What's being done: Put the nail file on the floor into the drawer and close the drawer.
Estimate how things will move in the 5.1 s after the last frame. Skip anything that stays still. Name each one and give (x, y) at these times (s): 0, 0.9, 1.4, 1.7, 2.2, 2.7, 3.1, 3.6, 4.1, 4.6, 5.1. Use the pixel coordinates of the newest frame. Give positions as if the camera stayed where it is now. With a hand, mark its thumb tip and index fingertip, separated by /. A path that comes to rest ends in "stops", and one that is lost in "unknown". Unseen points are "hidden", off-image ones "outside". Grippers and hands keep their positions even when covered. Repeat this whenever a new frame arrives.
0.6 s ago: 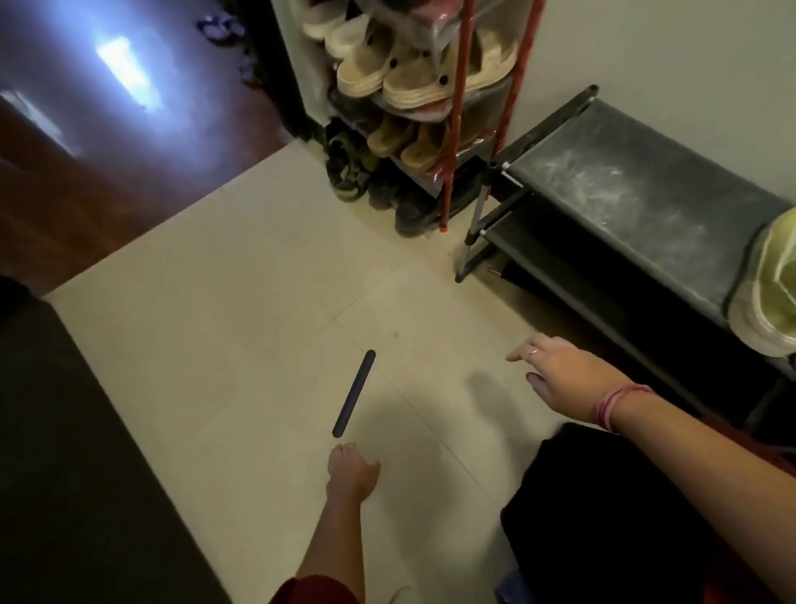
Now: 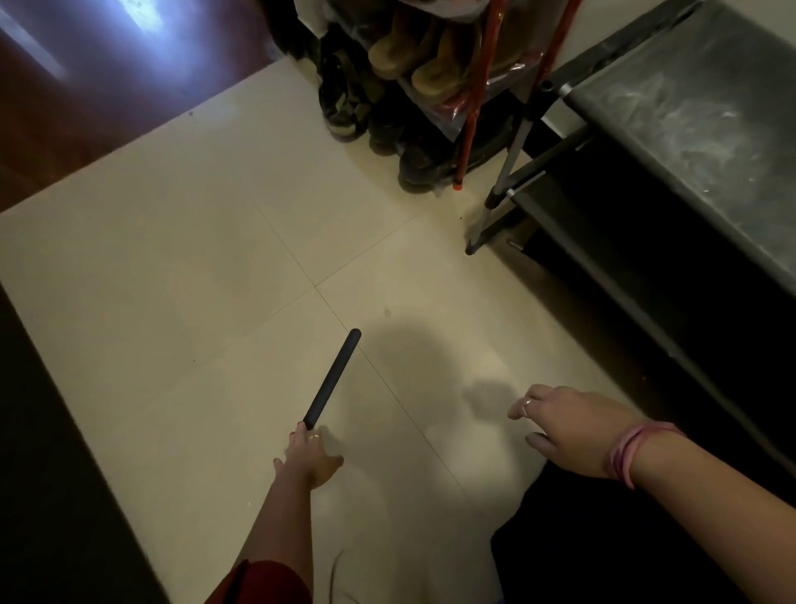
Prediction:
black nail file: (332, 379) (336, 377) (340, 382) (338, 384) (330, 382) (339, 387) (453, 396) outside hidden hidden outside
left hand: (337, 455)/(319, 431) (335, 444)/(315, 422) (341, 450)/(321, 433) (362, 441)/(342, 427) (354, 432)/(330, 421) (353, 431)/(350, 422) (448, 462)/(433, 449) outside unknown
right hand: (516, 419)/(495, 394) (497, 405)/(478, 380) (480, 401)/(462, 378) (484, 403)/(465, 381) (480, 410)/(461, 386) (476, 403)/(460, 383) (529, 380)/(516, 354) outside unknown

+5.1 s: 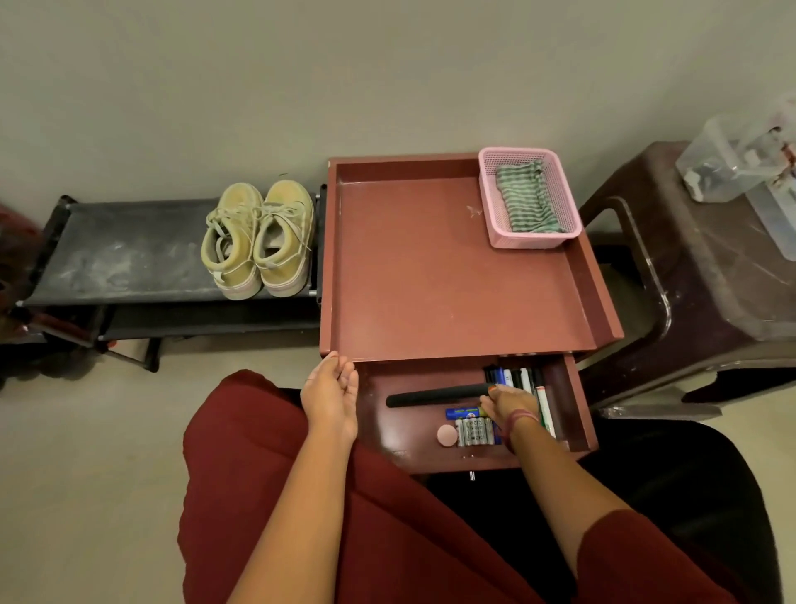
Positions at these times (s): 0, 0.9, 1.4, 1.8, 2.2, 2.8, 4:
reddish-brown drawer: (460, 416) (460, 416) (460, 416) (466, 410) (465, 406) (465, 384) (449, 372)
left hand: (338, 358)/(337, 350) (345, 356)/(346, 348) (409, 393)/(417, 390) (432, 434)/(455, 454) (409, 426)/(432, 424) (395, 413)/(413, 413) (390, 372)/(410, 366)
right hand: (488, 392)/(487, 389) (494, 398)/(490, 400) (517, 407)/(514, 417) (520, 437)/(509, 439) (513, 443)/(504, 438) (513, 399)/(499, 407) (511, 364)/(493, 356)

